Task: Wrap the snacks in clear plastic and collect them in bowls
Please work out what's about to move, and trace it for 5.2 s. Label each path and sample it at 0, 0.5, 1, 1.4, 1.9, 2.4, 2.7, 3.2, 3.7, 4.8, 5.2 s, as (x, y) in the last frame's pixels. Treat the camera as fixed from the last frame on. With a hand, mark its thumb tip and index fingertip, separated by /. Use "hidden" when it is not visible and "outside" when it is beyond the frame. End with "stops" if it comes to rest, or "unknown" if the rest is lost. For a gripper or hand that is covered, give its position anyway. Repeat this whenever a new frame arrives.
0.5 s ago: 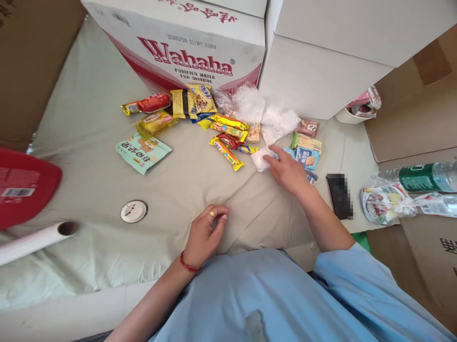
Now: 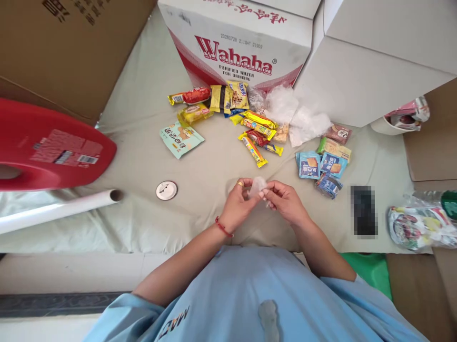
clear plastic sheet: (257, 187) (256, 188) (248, 186) (237, 189) (238, 180) (250, 191) (245, 201) (242, 197) (248, 196) (232, 203) (232, 203)
left hand: (262, 193)/(254, 186) (244, 191)/(234, 190) (237, 187)/(231, 186) (206, 182)/(201, 183) (233, 208)/(227, 191) (227, 190)/(228, 186) (228, 187)/(222, 194) (196, 172)/(178, 170) (226, 188)/(233, 188) (227, 208)/(224, 185) (226, 208)/(224, 185)
right hand: (264, 187)/(265, 190) (276, 180)/(276, 176) (251, 193)/(250, 189) (276, 175)/(279, 178) (276, 173)/(281, 175) (286, 163)/(289, 157) (254, 215)/(251, 212) (242, 225)/(225, 215) (231, 229)/(223, 222) (249, 115)/(246, 118) (233, 95)/(237, 88)

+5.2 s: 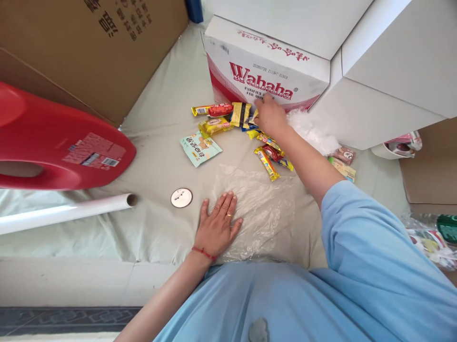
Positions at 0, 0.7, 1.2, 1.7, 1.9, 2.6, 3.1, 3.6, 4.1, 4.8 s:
yellow printed snack packet: (254, 115) (252, 204) (252, 205) (267, 184) (255, 205) (250, 212) stops
yellow snack packet with black stripe: (241, 115) (241, 115) (241, 115) (241, 115) (241, 115) (239, 114) (262, 188) (254, 209) (251, 211) (255, 211)
left hand: (239, 219)/(239, 196) (238, 217)/(237, 195) (232, 213)/(227, 191) stops
right hand: (254, 113)/(257, 107) (253, 212)/(250, 192) (257, 213)/(254, 197) (270, 192)/(269, 178) (259, 213)/(256, 198) (240, 110)/(244, 113) (262, 181)/(264, 182) (248, 223)/(251, 196) (254, 215)/(246, 200) (277, 251)/(273, 245)

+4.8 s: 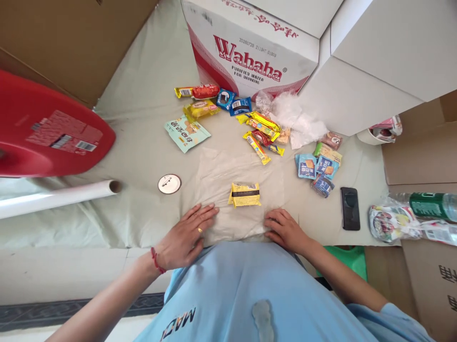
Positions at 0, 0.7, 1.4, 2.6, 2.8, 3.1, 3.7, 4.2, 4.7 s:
clear plastic sheet: (241, 197) (242, 187) (239, 188) (237, 193) (232, 194) (238, 195) (252, 190) (239, 188) (224, 196)
yellow snack packet with black stripe: (246, 195) (246, 195) (244, 191) (242, 193) (240, 193) (240, 194) (244, 186) (238, 188) (224, 196)
left hand: (204, 236)/(220, 225) (211, 182)/(209, 185) (239, 204)/(254, 193) (200, 195)/(210, 192) (199, 178)/(196, 172) (222, 200)/(214, 200) (251, 207)/(257, 197) (248, 209)/(252, 202) (237, 229)/(242, 229)
right hand: (267, 231)/(263, 226) (274, 183)/(270, 181) (250, 189)/(242, 189) (244, 205)/(233, 204) (245, 204)/(233, 204) (244, 205)/(236, 209) (263, 194)/(261, 186) (245, 181)/(246, 181) (221, 199)/(226, 191)

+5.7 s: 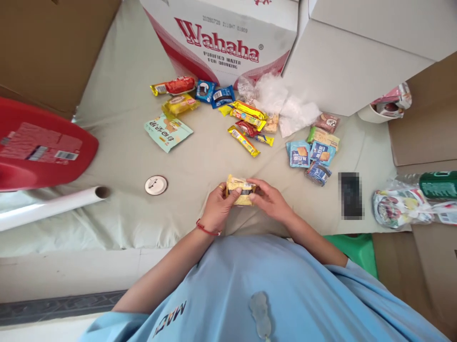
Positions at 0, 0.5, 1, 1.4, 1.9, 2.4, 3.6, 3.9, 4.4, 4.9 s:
clear plastic sheet: (241, 191) (369, 142) (341, 122) stops
yellow snack packet with black stripe: (241, 192) (369, 142) (341, 122) stops
clear plastic sheet: (292, 123) (292, 123) (292, 123) (291, 121) (266, 169) (240, 188) (231, 184) (228, 189) (225, 186) (235, 189)
left hand: (244, 187)/(239, 185) (242, 188)/(238, 191) (227, 193)/(224, 194) (229, 193)/(226, 193) (223, 179)/(234, 182) (225, 182)/(229, 189) (217, 175)/(215, 185) (204, 175)/(220, 189) (197, 175)/(212, 185) (200, 174)/(200, 185)
right hand: (247, 196)/(243, 183) (369, 146)/(378, 143) (351, 121)/(350, 122) (294, 124)/(295, 124) (275, 170)/(272, 167) (256, 173)/(255, 174) (245, 184)/(248, 185) (255, 172)/(251, 179) (240, 182)/(237, 183) (264, 174)/(265, 175)

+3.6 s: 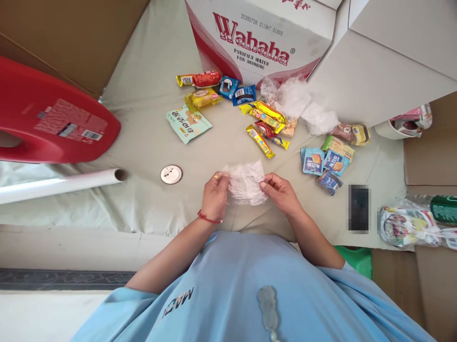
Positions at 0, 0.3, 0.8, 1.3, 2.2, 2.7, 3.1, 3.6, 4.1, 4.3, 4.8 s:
clear plastic sheet: (245, 182) (242, 187) (239, 184) (248, 188) (247, 184) (261, 196) (248, 198) (243, 191) (237, 187) (238, 193) (241, 194)
left hand: (233, 172)/(229, 181) (221, 171)/(233, 186) (216, 170)/(227, 181) (217, 169)/(214, 179) (217, 190)/(210, 193) (261, 208)/(252, 179) (216, 170)/(213, 175) (234, 182)/(207, 152) (210, 178)/(206, 162) (218, 195)/(225, 202) (220, 188)/(215, 199)
right hand: (260, 184)/(260, 186) (271, 173)/(264, 179) (254, 182)/(250, 182) (278, 176)/(278, 178) (269, 160)/(270, 160) (264, 169)/(267, 172) (272, 174)/(274, 178) (269, 175)/(271, 179) (269, 177)/(270, 179) (268, 177)/(269, 179) (275, 175)/(277, 176)

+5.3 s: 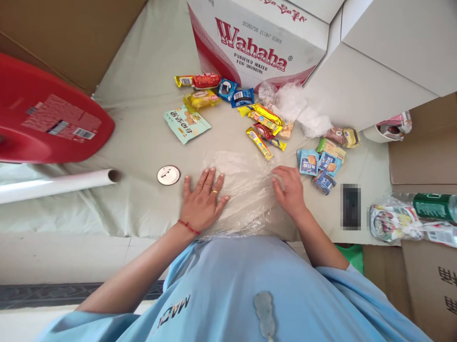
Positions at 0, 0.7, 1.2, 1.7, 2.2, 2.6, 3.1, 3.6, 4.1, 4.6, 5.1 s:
clear plastic sheet: (243, 195) (243, 195) (243, 195) (243, 195) (243, 195) (243, 195) (243, 195) (243, 195) (243, 195) (241, 187) (239, 177)
blue snack packet with barcode: (243, 97) (239, 98) (228, 89) (242, 103) (249, 181) (245, 184) (242, 187) stops
blue cookie packet: (227, 89) (227, 89) (224, 91) (233, 102) (239, 184) (239, 187) (236, 189) (236, 190) (241, 194) stops
left hand: (226, 195)/(225, 174) (223, 196)/(225, 176) (223, 195)/(224, 175) (225, 195)/(224, 175) (224, 192)/(220, 169) (224, 192)/(220, 170) (224, 192)/(221, 170) (224, 192)/(221, 170) (202, 219)/(220, 204) (203, 189)/(207, 189) (226, 216)/(242, 209)
right hand: (275, 179)/(271, 174) (245, 99)/(241, 95) (237, 87)/(229, 85) (245, 118)/(242, 107) (248, 189)/(244, 172) (250, 191)/(242, 177) (245, 195)/(238, 178) (241, 195)/(236, 180) (264, 223)/(255, 206) (274, 193)/(267, 193) (256, 159)/(248, 151)

